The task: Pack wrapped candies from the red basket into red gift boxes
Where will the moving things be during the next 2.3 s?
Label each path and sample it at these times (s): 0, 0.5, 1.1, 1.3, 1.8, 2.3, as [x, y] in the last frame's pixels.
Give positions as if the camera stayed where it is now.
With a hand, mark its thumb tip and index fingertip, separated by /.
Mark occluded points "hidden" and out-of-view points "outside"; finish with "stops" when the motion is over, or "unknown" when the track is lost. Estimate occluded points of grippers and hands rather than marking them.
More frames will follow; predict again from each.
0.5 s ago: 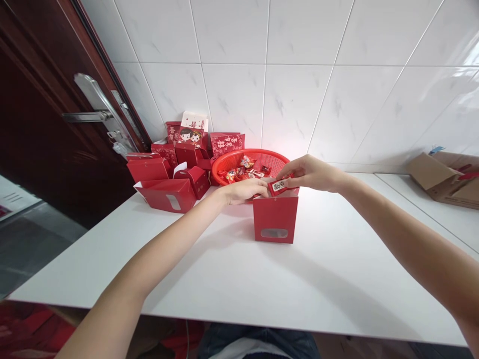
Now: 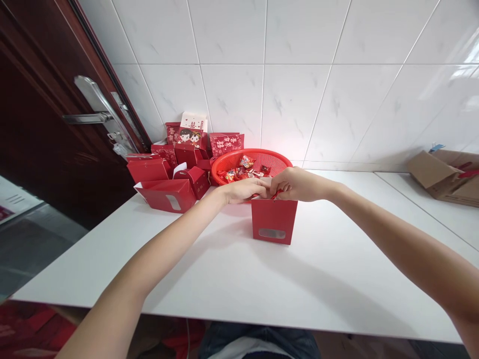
red gift box with oval window: [273, 220] [274, 218] [273, 201] [273, 200] [272, 207] [274, 209]
left hand: [267, 198]/[274, 201] [268, 196]/[277, 198] [268, 175]/[270, 180] [270, 176]/[274, 169] [268, 190]/[268, 179] [266, 193]/[272, 190]
right hand: [282, 196]/[273, 201] [278, 192]/[274, 198] [287, 184]/[280, 177] [289, 183]/[281, 181] [286, 192]/[282, 183] [286, 188]/[282, 183]

